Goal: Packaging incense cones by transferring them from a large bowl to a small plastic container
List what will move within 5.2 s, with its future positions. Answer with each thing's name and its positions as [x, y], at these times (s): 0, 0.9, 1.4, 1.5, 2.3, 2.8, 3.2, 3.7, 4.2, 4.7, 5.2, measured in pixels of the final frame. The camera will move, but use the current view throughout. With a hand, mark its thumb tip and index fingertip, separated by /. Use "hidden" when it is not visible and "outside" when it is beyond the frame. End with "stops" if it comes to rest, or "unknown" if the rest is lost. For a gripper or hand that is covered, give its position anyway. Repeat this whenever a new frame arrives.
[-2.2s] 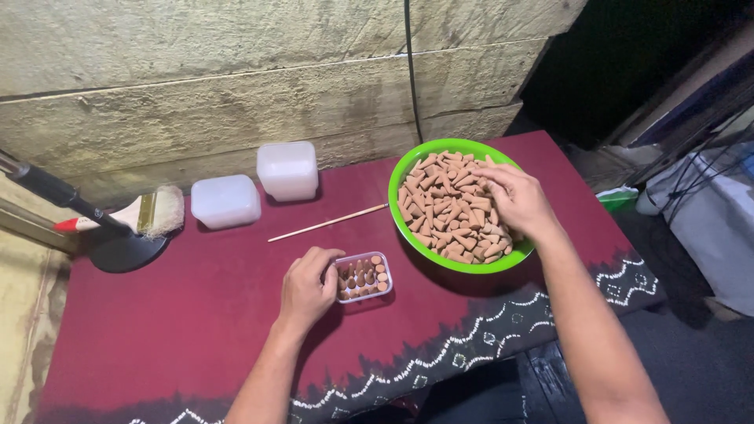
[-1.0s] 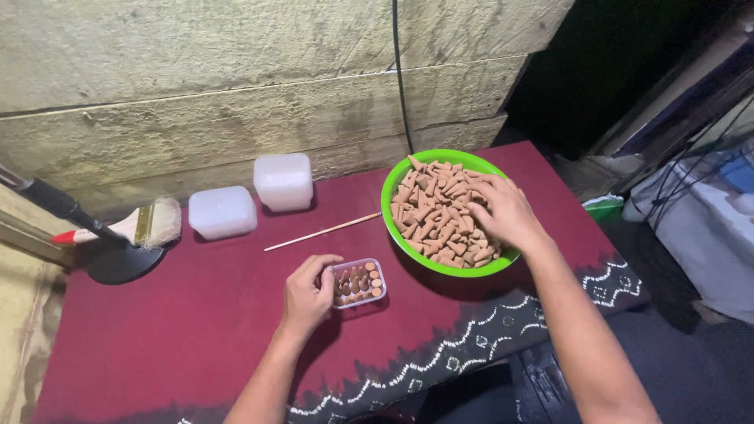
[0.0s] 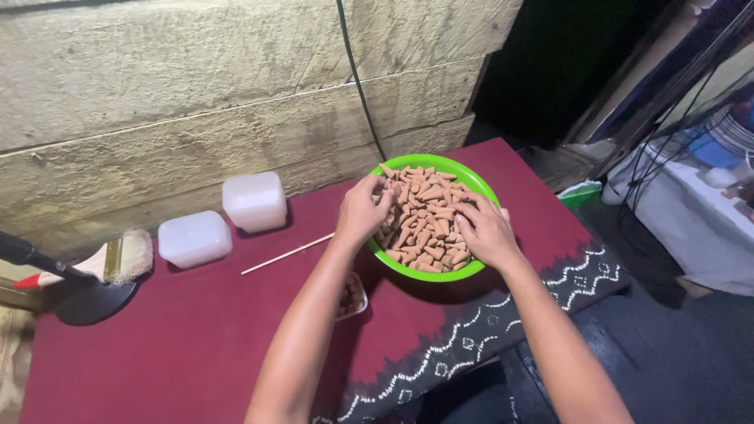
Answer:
brown incense cone: hidden hidden hidden hidden hidden hidden hidden [431, 200] [436, 214] stops
left hand: [394, 194]/[390, 188] [393, 194]/[391, 183] [398, 193]/[395, 183] [397, 194]/[395, 184] [397, 191]/[396, 177] [379, 185]/[375, 173] [373, 184]/[368, 171] [397, 193]/[397, 176] [421, 210]/[425, 199] [427, 215]/[433, 205] [427, 216]/[432, 204]
right hand: [457, 218]/[452, 208] [456, 217]/[449, 199] [426, 200]/[427, 189] [424, 201]/[431, 199] [461, 204]/[454, 175] [417, 198]/[416, 179] [387, 198]/[398, 191] [431, 202]/[431, 183] [434, 229]/[434, 196] stops

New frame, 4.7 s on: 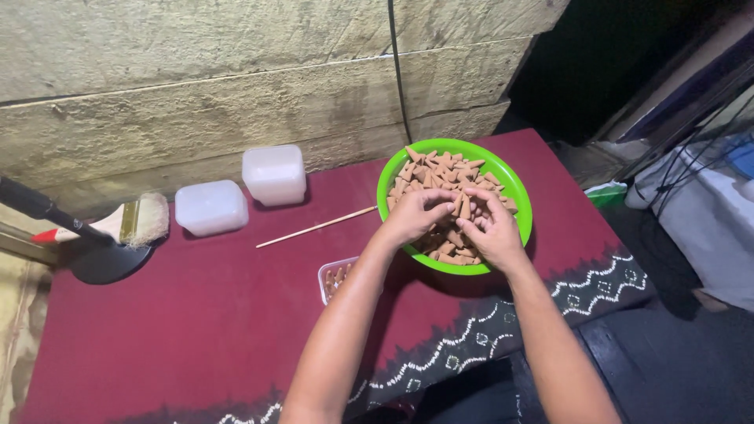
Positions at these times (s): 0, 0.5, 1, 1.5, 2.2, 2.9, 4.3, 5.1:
left hand: [452, 205]/[460, 195] [452, 206]/[459, 194] [453, 210]/[459, 201] [458, 216]/[460, 198] [450, 206]/[460, 196] [453, 209]/[454, 199] [455, 210]/[449, 207] [452, 210]/[457, 203]

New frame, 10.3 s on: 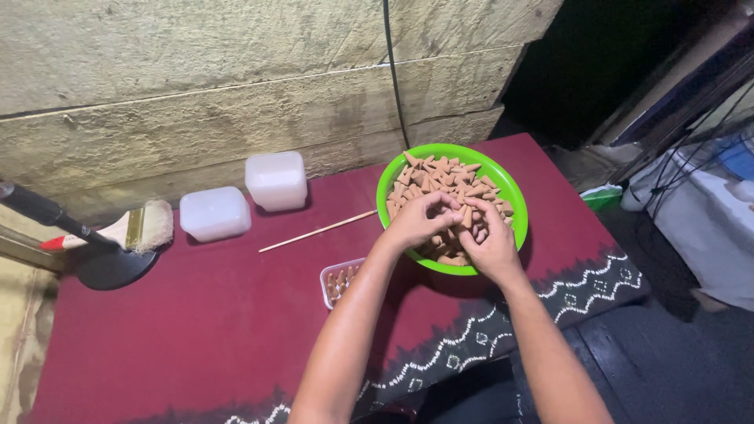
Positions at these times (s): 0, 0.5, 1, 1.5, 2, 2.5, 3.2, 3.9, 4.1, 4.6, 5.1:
brown incense cone: [468, 218] [467, 218] [466, 217] [466, 217] [466, 217] [466, 217] [465, 218] [465, 218] [464, 218] [486, 210] [489, 210]
right hand: [461, 232]/[467, 204] [462, 232]/[466, 202] [459, 228]/[466, 197] [458, 227]/[468, 196] [459, 227]/[468, 197] [457, 228]/[467, 198] [460, 229]/[468, 201] [457, 229]/[464, 200] [457, 230]/[464, 199] [475, 219]/[490, 191] [476, 219]/[492, 188]

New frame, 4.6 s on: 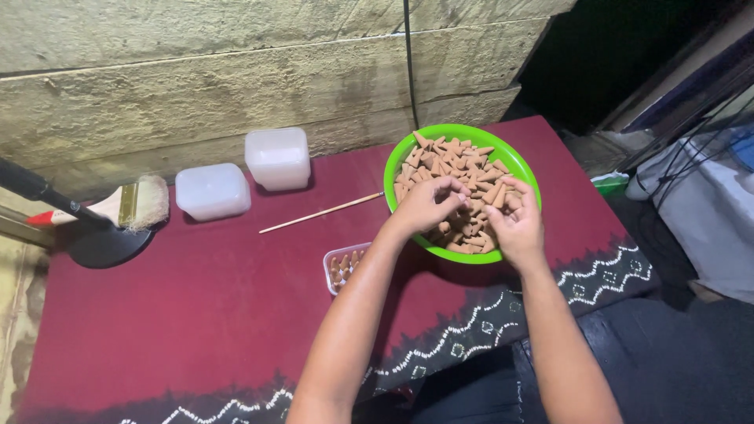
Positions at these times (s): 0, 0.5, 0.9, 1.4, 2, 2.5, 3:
brown incense cone: [463, 198] [460, 195] [462, 191] [452, 183] [454, 176] [450, 178] [338, 194]
left hand: [464, 198]/[469, 195] [461, 198]/[467, 193] [463, 201]/[465, 197] [444, 180]/[460, 164] [450, 184]/[457, 164] [450, 183]/[451, 169] [336, 196]/[341, 187]
right hand: [488, 206]/[505, 177] [489, 206]/[508, 173] [485, 211]/[489, 177] [519, 201]/[508, 188] [512, 198]/[510, 187] [505, 198]/[506, 187] [497, 200]/[500, 189]

